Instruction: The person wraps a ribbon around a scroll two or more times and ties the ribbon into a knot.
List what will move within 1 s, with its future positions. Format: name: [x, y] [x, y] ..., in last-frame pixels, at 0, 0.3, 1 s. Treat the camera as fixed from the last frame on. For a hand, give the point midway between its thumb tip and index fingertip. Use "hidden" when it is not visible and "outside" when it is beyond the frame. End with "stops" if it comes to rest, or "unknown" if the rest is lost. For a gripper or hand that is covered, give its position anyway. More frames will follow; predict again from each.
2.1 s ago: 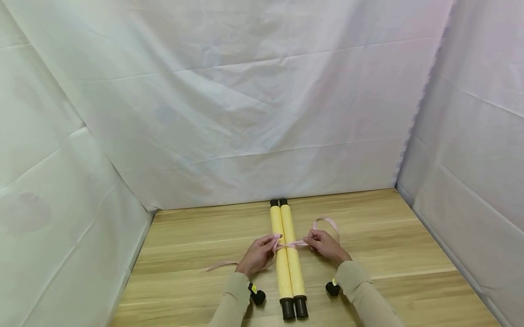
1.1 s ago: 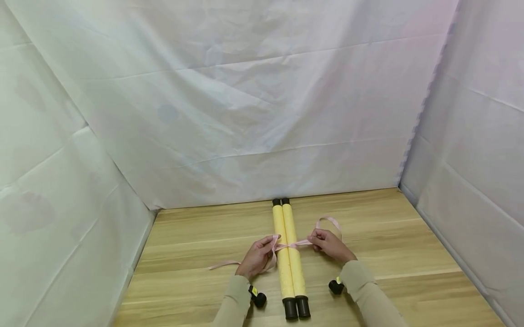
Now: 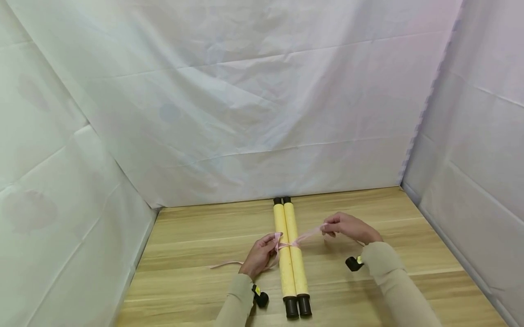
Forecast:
right hand: [327, 234] [311, 219] [283, 203]

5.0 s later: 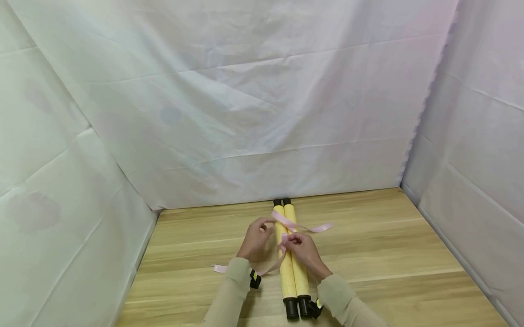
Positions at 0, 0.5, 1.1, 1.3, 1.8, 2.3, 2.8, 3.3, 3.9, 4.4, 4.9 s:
pink ribbon: [285, 240] [286, 238] [286, 237] [286, 238] [290, 243] [283, 251] [285, 250] [280, 254] [279, 253] [280, 247] [281, 247]
left hand: [275, 226] [289, 221] [281, 226] [276, 230] [287, 266] [302, 289] [287, 262] [286, 243] [283, 244] stops
right hand: [285, 244] [285, 244] [286, 242] [286, 242] [288, 240] [288, 241] [287, 240] [284, 240] [279, 254] [277, 295] [291, 284]

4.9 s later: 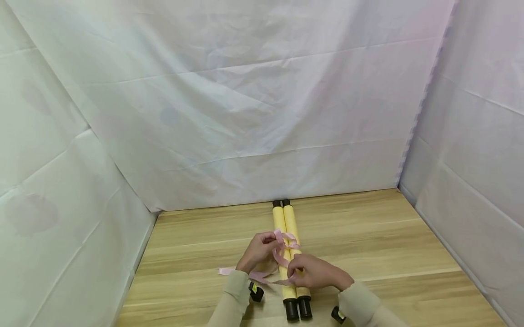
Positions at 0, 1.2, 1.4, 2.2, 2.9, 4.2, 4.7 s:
left hand: [281, 245] [278, 244] [279, 243] [275, 236] [282, 243] [286, 245] [285, 239]
right hand: [291, 284] [336, 243] [316, 246] [289, 254] [289, 251] [289, 241] [288, 237]

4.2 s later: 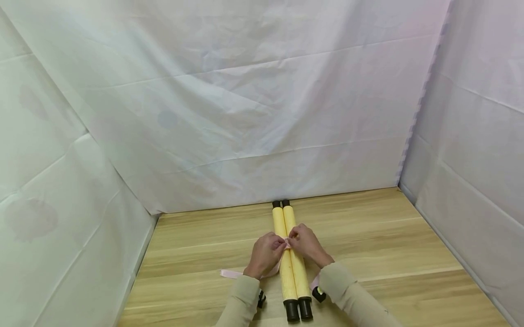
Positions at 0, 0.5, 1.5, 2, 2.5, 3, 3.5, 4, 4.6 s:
left hand: [285, 246] [285, 239] [283, 241] [283, 239] [278, 241] [277, 240] [276, 235] [270, 237] [267, 245]
right hand: [289, 242] [288, 238] [286, 241] [288, 241] [291, 238] [291, 239] [293, 234] [306, 232] [315, 238]

